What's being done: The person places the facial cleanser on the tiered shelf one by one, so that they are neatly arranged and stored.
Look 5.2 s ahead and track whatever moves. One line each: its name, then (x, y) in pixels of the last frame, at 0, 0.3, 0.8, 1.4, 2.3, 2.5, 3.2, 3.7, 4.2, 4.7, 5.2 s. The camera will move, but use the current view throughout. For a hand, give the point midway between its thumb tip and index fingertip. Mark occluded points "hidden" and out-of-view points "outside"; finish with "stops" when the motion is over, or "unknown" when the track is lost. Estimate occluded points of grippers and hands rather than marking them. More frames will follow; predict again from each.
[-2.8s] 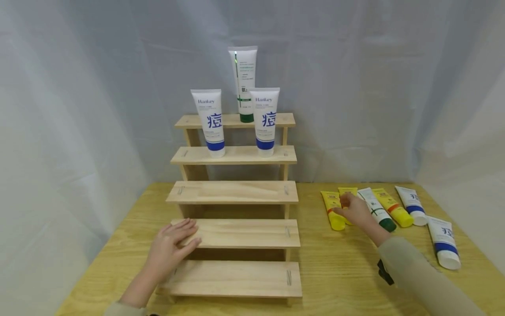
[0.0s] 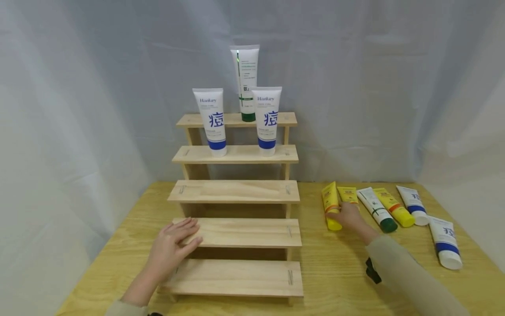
yellow facial cleanser tube: (331, 205) (333, 198) (331, 189) (330, 183) (311, 174) (303, 172) (285, 168) (264, 163) (242, 164) (225, 166) (218, 163)
right hand: (322, 210) (324, 204) (325, 195) (324, 191) (303, 184) (295, 183) (277, 179) (258, 176) (237, 176) (222, 176) (216, 173)

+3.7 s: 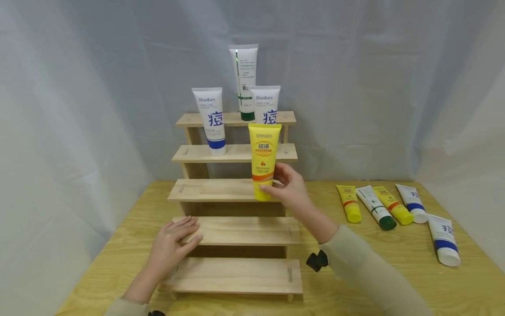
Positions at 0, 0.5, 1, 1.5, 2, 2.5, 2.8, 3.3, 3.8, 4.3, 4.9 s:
yellow facial cleanser tube: (264, 162) (241, 163) (225, 165) (218, 162) (212, 164) stops
right hand: (258, 174) (237, 174) (222, 175) (215, 172) (211, 174) (209, 174) (209, 174) (211, 174) (229, 176) (259, 183) (307, 193)

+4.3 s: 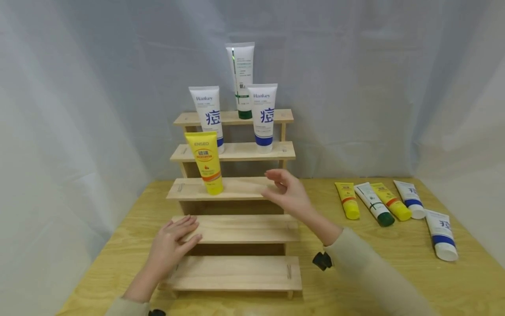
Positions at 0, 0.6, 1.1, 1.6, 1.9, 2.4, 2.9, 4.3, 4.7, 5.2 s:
yellow facial cleanser tube: (348, 200) (348, 200) (348, 200) (348, 200) (348, 200) (348, 200) (346, 198) (345, 194) (343, 190) (338, 187)
right hand: (258, 181) (305, 190) (338, 198) (350, 198) (349, 197) (345, 197) (343, 201) (338, 201) (336, 197) (330, 196)

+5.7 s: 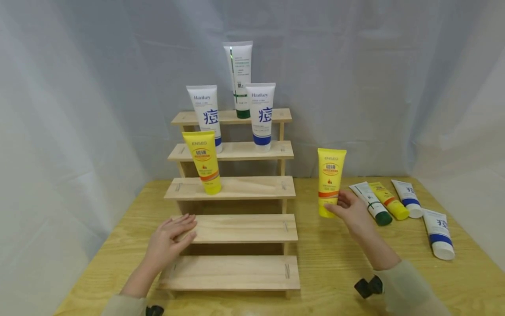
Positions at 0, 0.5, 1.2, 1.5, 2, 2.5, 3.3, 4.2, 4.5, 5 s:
yellow facial cleanser tube: (330, 183) (327, 173) (302, 157) (288, 156) (274, 157) (270, 159) stops
right hand: (319, 195) (314, 187) (291, 173) (279, 172) (267, 172) (265, 174) (262, 174) (267, 175) (277, 178) (296, 186)

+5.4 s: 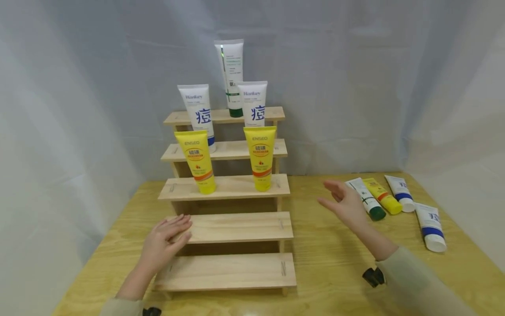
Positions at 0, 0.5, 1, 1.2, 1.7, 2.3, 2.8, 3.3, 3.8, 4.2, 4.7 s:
right hand: (312, 190) (334, 195) (353, 197) (359, 198) (368, 200) (366, 200) (363, 199) (361, 201) (358, 203) stops

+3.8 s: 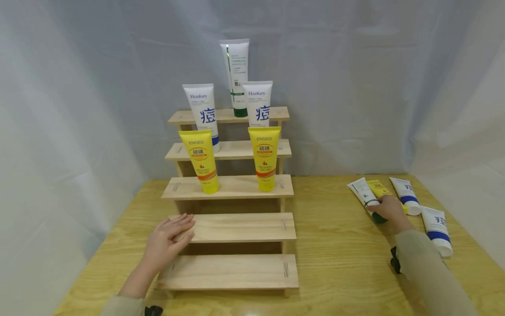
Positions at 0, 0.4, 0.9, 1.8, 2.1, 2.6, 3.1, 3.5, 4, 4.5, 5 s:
white tube with green cap: (367, 198) (367, 198) (367, 200) (353, 200) (348, 202) (336, 207) (320, 209) (303, 209) (280, 207) (254, 206) (230, 205)
right hand: (362, 205) (363, 206) (363, 209) (348, 207) (342, 209) (329, 212) (313, 215) (297, 216) (275, 217) (250, 216) (227, 215)

